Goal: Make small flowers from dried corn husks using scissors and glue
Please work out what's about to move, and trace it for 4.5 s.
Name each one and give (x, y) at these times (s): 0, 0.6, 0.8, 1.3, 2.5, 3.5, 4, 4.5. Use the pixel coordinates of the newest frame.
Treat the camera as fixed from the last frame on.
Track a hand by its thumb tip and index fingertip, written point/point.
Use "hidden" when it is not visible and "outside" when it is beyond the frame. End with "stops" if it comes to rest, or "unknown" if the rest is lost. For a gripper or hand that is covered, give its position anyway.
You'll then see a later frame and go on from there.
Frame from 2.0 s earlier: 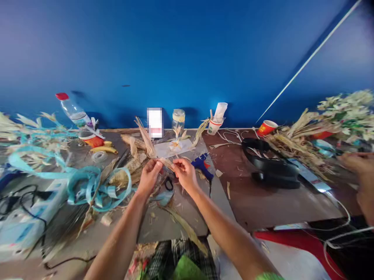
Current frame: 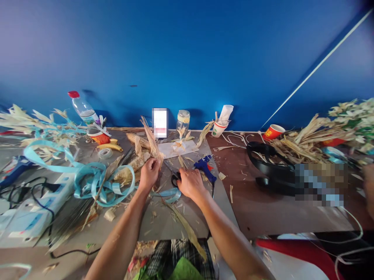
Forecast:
right hand: (180, 180)/(180, 175) (183, 176)/(185, 175) (180, 183)/(180, 177) (184, 182)/(181, 177) (168, 177)/(166, 170) stops

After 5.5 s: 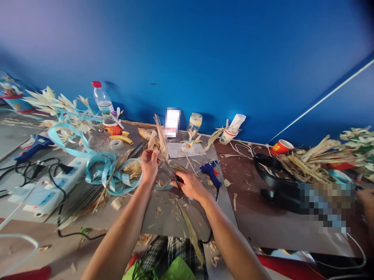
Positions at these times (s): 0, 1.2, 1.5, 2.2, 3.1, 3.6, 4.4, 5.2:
small corn husk strip: (154, 152) (154, 151) (154, 151) (157, 153) (163, 154) (157, 154) stops
left hand: (157, 150)/(155, 151) (157, 150)/(153, 149) (158, 151)/(154, 150) (162, 153)/(163, 151) (167, 157)/(166, 148) (161, 152)/(161, 151) stops
right hand: (171, 183)/(175, 183) (175, 185)/(177, 184) (175, 183)/(176, 183) (173, 182)/(178, 184) (173, 180)/(175, 180) (174, 177)/(174, 176) stops

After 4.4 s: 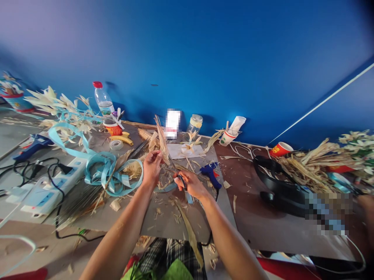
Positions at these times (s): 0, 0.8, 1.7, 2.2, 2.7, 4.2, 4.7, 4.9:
black-handled scissors: (180, 179) (180, 178) (180, 177) (179, 178) (177, 182) (181, 174) stops
small corn husk strip: (157, 154) (157, 155) (160, 155) (159, 155) (158, 155) (175, 161) (175, 158) (177, 159)
left hand: (162, 153)/(162, 153) (161, 153)/(159, 154) (164, 154)/(162, 155) (163, 154)/(161, 154) (162, 154)/(162, 154) (177, 163)/(174, 161) (177, 161)/(173, 162) (181, 163)/(176, 163)
right hand: (173, 179)/(174, 180) (174, 177)/(174, 179) (175, 176)/(174, 179) (172, 178)/(173, 181) (170, 183)/(172, 183) (176, 174)/(175, 172) (177, 176)/(175, 169) (178, 174)/(176, 168)

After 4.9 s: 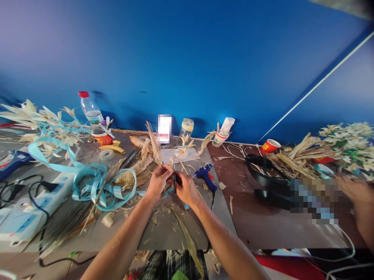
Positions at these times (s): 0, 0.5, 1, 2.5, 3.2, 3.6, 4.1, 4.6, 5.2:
left hand: (174, 170)/(170, 170) (171, 168)/(166, 168) (171, 169)/(166, 169) (173, 169)/(168, 170) (172, 169)/(168, 170) (171, 170)/(167, 170) (168, 170)/(166, 170) (170, 170)/(166, 170) (167, 166)/(163, 168)

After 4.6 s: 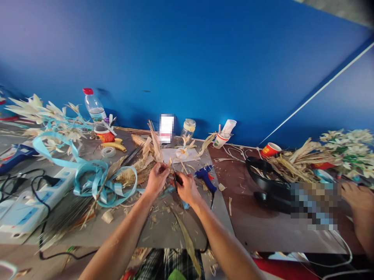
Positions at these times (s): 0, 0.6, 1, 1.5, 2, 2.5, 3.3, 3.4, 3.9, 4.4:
black-handled scissors: (176, 178) (177, 178) (178, 177) (173, 187) (175, 184) stops
small corn husk strip: (169, 164) (165, 163) (166, 162) (165, 161) (169, 162) (185, 167) (188, 164) (189, 165) (190, 166) (190, 163)
left hand: (171, 169)/(167, 169) (168, 165)/(163, 167) (168, 165)/(164, 165) (165, 164)/(162, 165) (167, 166)/(164, 166) (172, 168)/(172, 168) (171, 164)/(172, 165) (170, 161)/(172, 165) (189, 143)/(188, 144) (190, 148)/(191, 148)
right hand: (172, 180)/(171, 176) (172, 180)/(175, 172) (175, 182)/(179, 170) (172, 189)/(172, 178) (173, 175)/(172, 176) (189, 164)/(187, 168) (193, 163)/(191, 165) (194, 163)/(192, 166) stops

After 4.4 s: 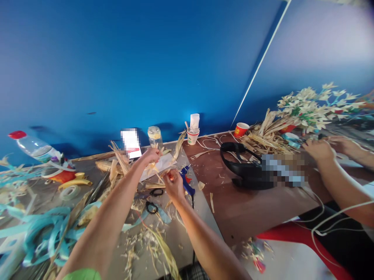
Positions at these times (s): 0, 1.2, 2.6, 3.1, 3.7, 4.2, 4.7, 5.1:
small corn husk strip: (160, 177) (157, 179) (146, 193) (147, 192) (147, 193) (146, 194) (145, 195) (138, 194)
small corn husk flower: (153, 163) (159, 165) (149, 182) (150, 183) (150, 184) (150, 183) (149, 183) (138, 189)
left hand: (160, 158)/(162, 158) (160, 162)/(160, 164) (144, 197)/(145, 195) (146, 198)/(145, 193) (147, 199)/(148, 194) (145, 199)/(147, 197) (143, 199)/(145, 197) (135, 195)/(135, 193)
right hand: (166, 175)/(165, 178) (160, 187)/(158, 190) (151, 188)/(152, 192) (150, 188)/(153, 193) (148, 190)/(149, 196) (147, 193)/(148, 196) (146, 193)/(148, 194) (143, 200)/(143, 196)

